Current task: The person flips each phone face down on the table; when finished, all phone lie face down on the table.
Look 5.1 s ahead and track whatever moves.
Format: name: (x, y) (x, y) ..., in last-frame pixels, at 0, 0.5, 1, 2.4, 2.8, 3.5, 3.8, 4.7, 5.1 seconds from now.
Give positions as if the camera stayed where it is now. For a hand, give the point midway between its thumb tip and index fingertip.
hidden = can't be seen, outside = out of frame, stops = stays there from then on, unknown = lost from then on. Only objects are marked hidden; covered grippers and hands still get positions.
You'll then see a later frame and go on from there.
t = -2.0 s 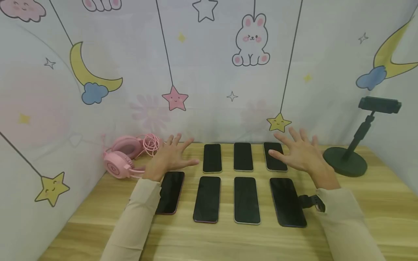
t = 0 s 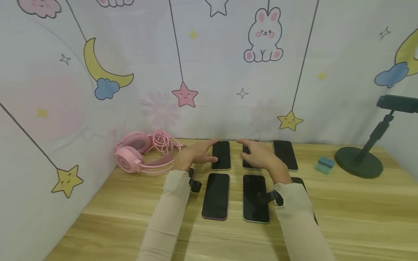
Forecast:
left hand: (215, 148) (216, 151) (216, 151) (223, 156) (224, 153) (223, 151) (215, 157) (210, 161) (208, 163)
right hand: (234, 146) (237, 147) (233, 150) (226, 152) (225, 152) (222, 154) (220, 155) (222, 158) (223, 158)

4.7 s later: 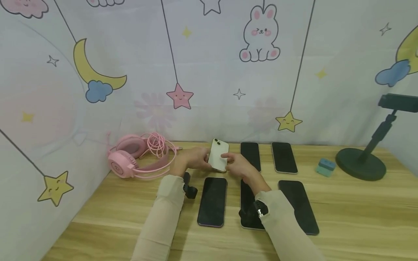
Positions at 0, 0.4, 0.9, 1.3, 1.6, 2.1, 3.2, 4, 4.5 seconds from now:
left hand: (207, 164) (205, 166) (207, 162) (209, 165) (218, 162) (236, 162) (244, 161) (246, 159) (246, 158)
right hand: (220, 161) (221, 160) (221, 160) (225, 161) (237, 157) (250, 154) (255, 155) stops

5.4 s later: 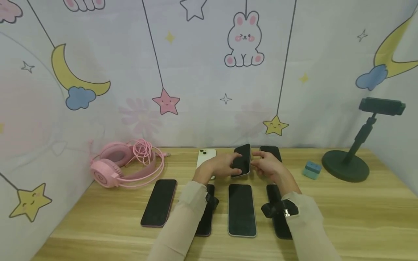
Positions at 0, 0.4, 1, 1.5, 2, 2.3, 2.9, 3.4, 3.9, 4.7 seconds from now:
left hand: (238, 162) (242, 162) (243, 158) (239, 156) (236, 156) (234, 156) (231, 158) (232, 164) (232, 169) (232, 170)
right hand: (247, 156) (246, 154) (242, 153) (238, 155) (236, 158) (235, 158) (237, 158) (239, 161) stops

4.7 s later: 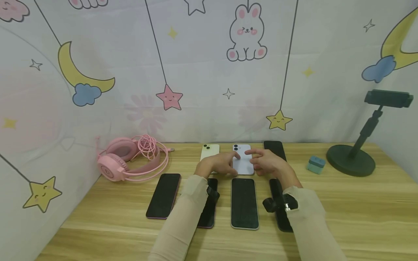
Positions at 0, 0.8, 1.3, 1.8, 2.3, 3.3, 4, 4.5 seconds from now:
left hand: (235, 165) (236, 165) (241, 165) (253, 163) (263, 163) (269, 167) stops
right hand: (244, 156) (245, 156) (252, 154) (258, 153) (263, 153) (276, 152) stops

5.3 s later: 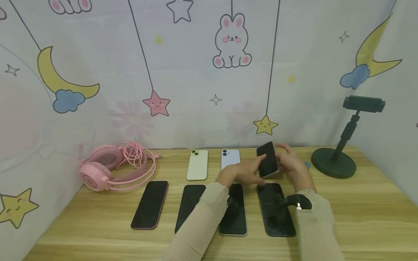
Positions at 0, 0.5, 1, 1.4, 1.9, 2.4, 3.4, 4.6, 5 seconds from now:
lavender phone: (267, 159) (265, 157) (264, 157) (261, 157) (258, 158) (256, 158) (260, 161) stops
left hand: (261, 167) (260, 164) (259, 162) (259, 158) (256, 155) (253, 155) (252, 162) stops
right hand: (270, 149) (268, 147) (265, 147) (259, 148) (256, 153) (254, 155) (260, 156) stops

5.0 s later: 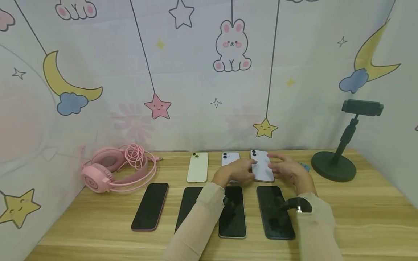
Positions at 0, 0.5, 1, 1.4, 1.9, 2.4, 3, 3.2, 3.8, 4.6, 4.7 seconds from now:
left hand: (252, 167) (255, 167) (256, 168) (257, 164) (240, 163) (216, 163) (187, 170) (178, 172) (153, 185) (143, 198) (144, 197)
right hand: (263, 160) (263, 161) (263, 163) (262, 155) (244, 145) (221, 148) (193, 160) (184, 166) (166, 180) (155, 196) (154, 195)

